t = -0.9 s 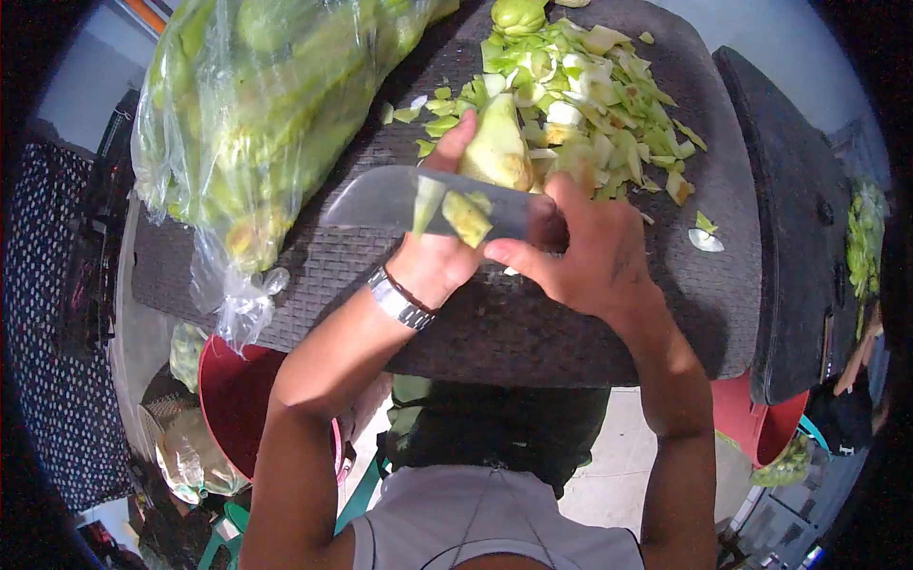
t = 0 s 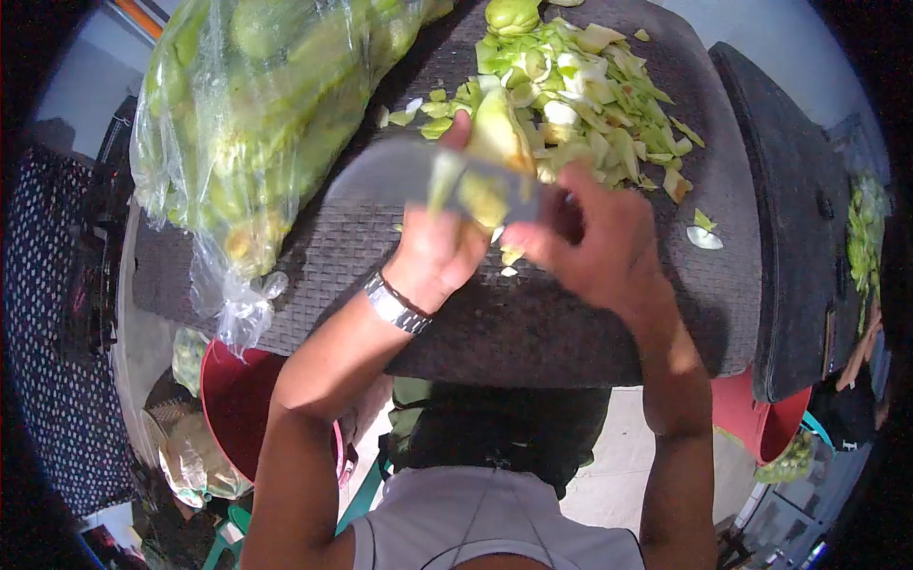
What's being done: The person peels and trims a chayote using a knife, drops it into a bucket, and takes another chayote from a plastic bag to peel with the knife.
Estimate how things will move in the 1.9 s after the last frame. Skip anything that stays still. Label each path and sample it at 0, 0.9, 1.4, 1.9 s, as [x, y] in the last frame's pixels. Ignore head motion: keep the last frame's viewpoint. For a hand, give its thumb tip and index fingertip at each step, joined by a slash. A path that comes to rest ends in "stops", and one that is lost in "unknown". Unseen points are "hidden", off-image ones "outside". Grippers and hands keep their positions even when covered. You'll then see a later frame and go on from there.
wide-bladed kitchen knife: [454, 185] [441, 213] [434, 228] [423, 227]
left hand: [454, 119]/[515, 124] [452, 112]/[499, 115] [436, 116]/[514, 134] [439, 118]/[518, 127]
right hand: [506, 238]/[562, 203] [593, 144]/[617, 168] [480, 271]/[542, 222] [489, 274]/[534, 230]

